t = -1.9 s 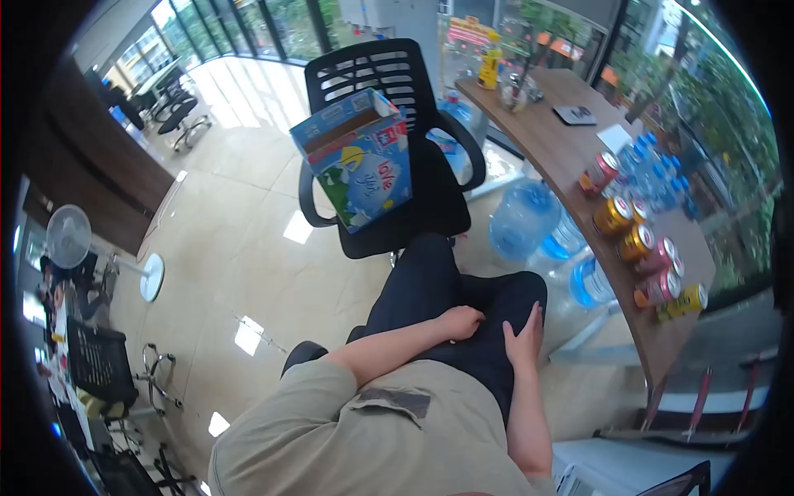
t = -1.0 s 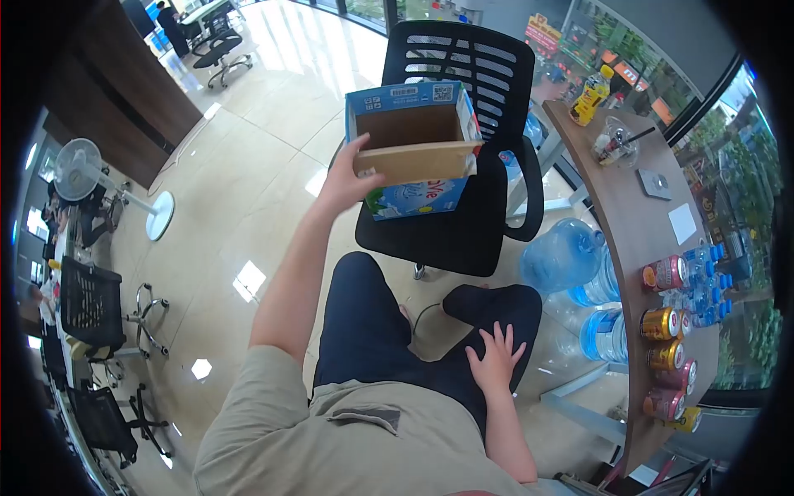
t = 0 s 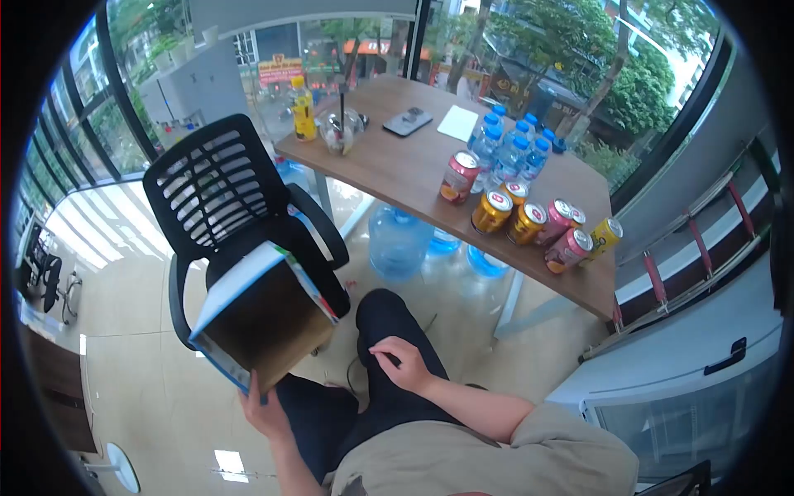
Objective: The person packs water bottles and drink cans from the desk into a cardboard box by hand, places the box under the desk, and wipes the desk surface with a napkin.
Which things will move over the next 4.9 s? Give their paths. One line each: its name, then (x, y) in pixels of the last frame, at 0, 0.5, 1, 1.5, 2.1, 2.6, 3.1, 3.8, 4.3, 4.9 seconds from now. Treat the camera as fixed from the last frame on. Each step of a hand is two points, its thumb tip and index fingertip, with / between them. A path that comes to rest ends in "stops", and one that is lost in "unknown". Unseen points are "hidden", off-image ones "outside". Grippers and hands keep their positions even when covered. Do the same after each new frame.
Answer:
blue cardboard box: (264, 317) (300, 316) (318, 325) (356, 315) (344, 300) (320, 324) (286, 330) (255, 330) (258, 335) (259, 336)
black mesh office chair: (242, 223) (242, 223) (242, 223) (231, 240) (224, 238) (223, 260) stops
small blue-capped water bottle: (486, 146) (486, 146) (486, 146) (486, 146) (486, 146) (486, 146) (486, 146) (486, 146) (485, 153) (514, 108)
left hand: (270, 385)/(253, 367) (307, 398)/(291, 377) (243, 369)/(196, 350) (187, 315)/(161, 313) (206, 345)/(189, 341) (224, 382)/(206, 380) (223, 378)/(199, 364) (232, 391)/(196, 355) (234, 391)/(205, 355) (234, 390)/(204, 356)
right hand: (379, 354)/(376, 351) (372, 332)/(377, 308) (370, 299)/(369, 286) (416, 273)/(418, 260) (412, 263)/(414, 252) (376, 281)/(378, 269) (334, 290)/(333, 269) (516, 148)/(518, 141) (481, 140)/(501, 137) (552, 85)/(561, 87)

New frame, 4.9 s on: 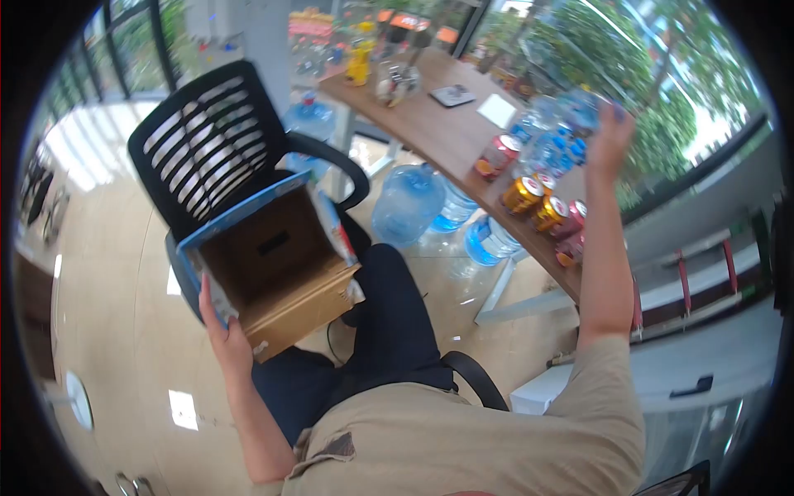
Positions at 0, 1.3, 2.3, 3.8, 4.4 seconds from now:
blue cardboard box: (269, 264) (309, 296) (282, 284) (288, 267) (292, 265)
small blue-capped water bottle: (573, 109) (281, 289) hidden hidden hidden
small blue-capped water bottle: hidden hidden hidden (563, 163) (372, 391)
left hand: (231, 319)/(207, 275) (284, 361)/(258, 319) (256, 345)/(227, 310) (255, 332)/(219, 292) (261, 325)/(228, 283)
right hand: (608, 102)/(611, 106) (262, 297)/(270, 289) (300, 317)/(282, 308) (601, 136)/(603, 138) (362, 371)/(325, 375)

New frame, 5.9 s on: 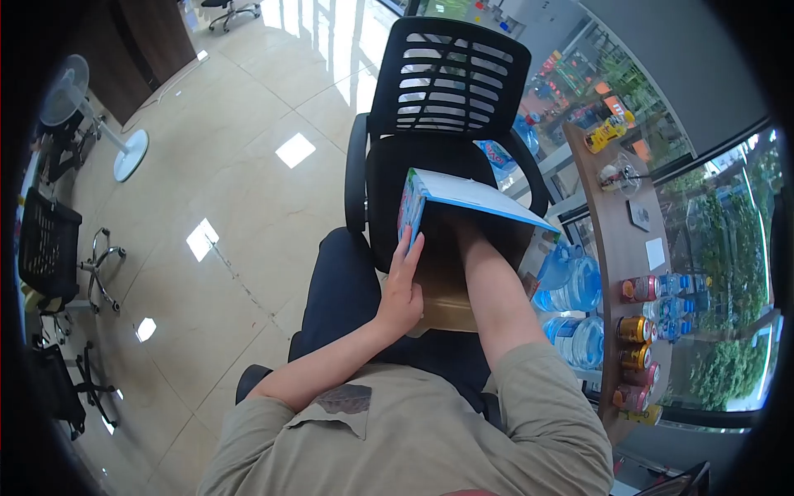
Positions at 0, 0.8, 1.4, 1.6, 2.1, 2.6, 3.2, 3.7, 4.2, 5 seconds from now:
small blue-capped water bottle: hidden hidden (671, 330) (669, 329) (709, 346) (517, 418) (524, 335) (447, 224) hidden hidden
left hand: (409, 283)/(422, 234) (403, 256)/(411, 213) (408, 254)/(415, 206) (404, 255)/(409, 206) (405, 251)/(413, 202) (407, 257)/(415, 207) (410, 260)/(422, 212) (418, 278)/(431, 232) (414, 287)/(433, 243) (405, 260)/(420, 213)
right hand: (424, 196)/(437, 173) (545, 281)/(533, 261) (687, 322)/(692, 325) (676, 320)/(677, 332) (713, 342)/(717, 351) (542, 403)/(526, 391) (511, 353)/(532, 288) (449, 249)/(447, 216) (449, 201)/(459, 181) (479, 302)/(470, 272)

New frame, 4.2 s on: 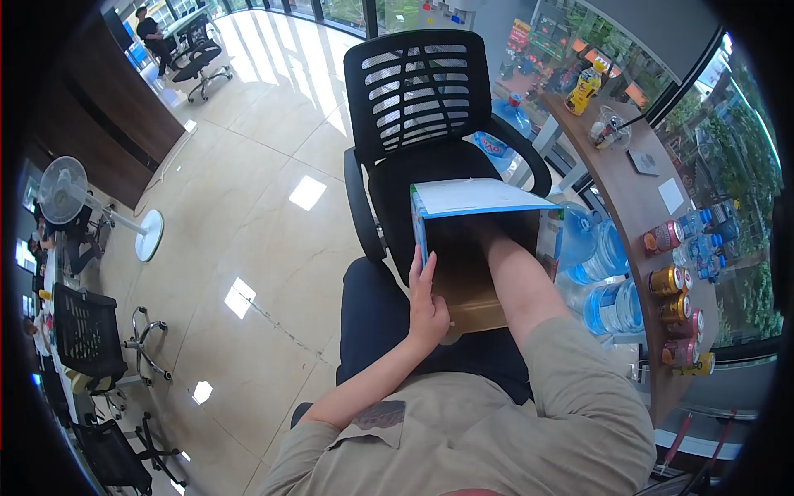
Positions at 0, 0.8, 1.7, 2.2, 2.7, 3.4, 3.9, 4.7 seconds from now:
blue cardboard box: (481, 254) (472, 241) (472, 220) (470, 222) (481, 220) (474, 232) (478, 240) (461, 236)
small blue-capped water bottle: (698, 250) (698, 250) (698, 250) (703, 260) (619, 326) (416, 381) (479, 227) hidden
left hand: (430, 298)/(434, 252) (414, 275)/(414, 228) (408, 248)/(408, 201) (406, 250)/(407, 202) (421, 239)/(421, 204) (411, 262)/(415, 216) (419, 269)/(423, 224) (426, 281)/(430, 237)
right hand: (451, 206)/(456, 184) (483, 299)/(468, 272) (708, 237)/(719, 232) (711, 245)/(720, 252) (672, 327)/(660, 299) (420, 388)/(398, 346) (461, 223)/(469, 205) (466, 213)/(472, 188)

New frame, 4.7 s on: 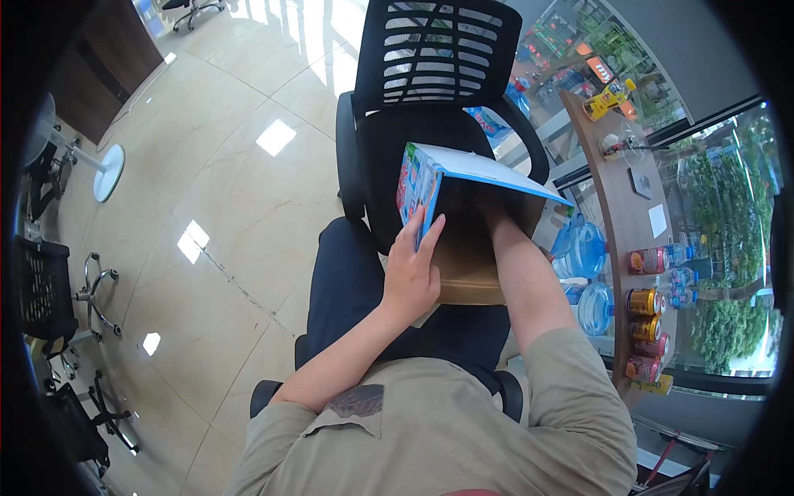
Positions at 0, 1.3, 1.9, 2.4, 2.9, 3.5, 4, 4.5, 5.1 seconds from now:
blue cardboard box: (471, 221) (479, 221) (480, 217) (477, 220) (475, 221) (476, 240) (487, 240) (484, 239) (476, 231)
small blue-capped water bottle: (673, 256) (673, 256) (671, 253) (670, 253) (611, 259) (455, 217) hidden hidden hidden
left hand: (421, 263)/(439, 216) (406, 241)/(421, 185) (413, 237)/(428, 179) (409, 237)/(422, 183) (407, 242)/(417, 190) (411, 276)/(423, 232) (423, 287)/(443, 245) (420, 283)/(440, 242) (415, 250)/(435, 204)
right hand: (457, 189)/(467, 164) (687, 271)/(685, 267) (681, 243)/(688, 248) (697, 254)/(698, 248) (618, 259)/(628, 248) (452, 226)/(466, 200) (431, 174)/(438, 157) (423, 185)/(424, 165) (542, 265)/(530, 251)

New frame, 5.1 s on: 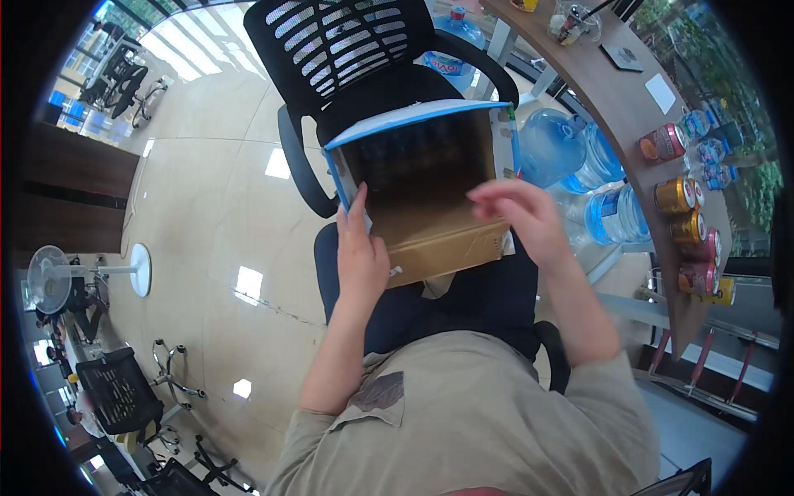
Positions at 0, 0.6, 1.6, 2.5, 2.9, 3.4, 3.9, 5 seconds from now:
blue cardboard box: (422, 192) (401, 139) (407, 158) (425, 186) stops
small blue-capped water bottle: (712, 179) (712, 179) (721, 186) (482, 200) (429, 157) hidden hidden hidden
left hand: (368, 238)/(362, 187) (330, 183)/(333, 134) (338, 200)/(339, 152) (367, 231)/(364, 187) (376, 237)/(372, 194) (382, 241)/(382, 199) (388, 246)/(388, 204) (380, 236)/(364, 188)
right hand: (500, 204)/(481, 193) (743, 290)/(736, 251) (729, 179)/(735, 179) (515, 201)/(521, 169) (431, 164)/(420, 146) (431, 126)/(424, 113) (425, 157)/(424, 131) (401, 226)/(403, 221)

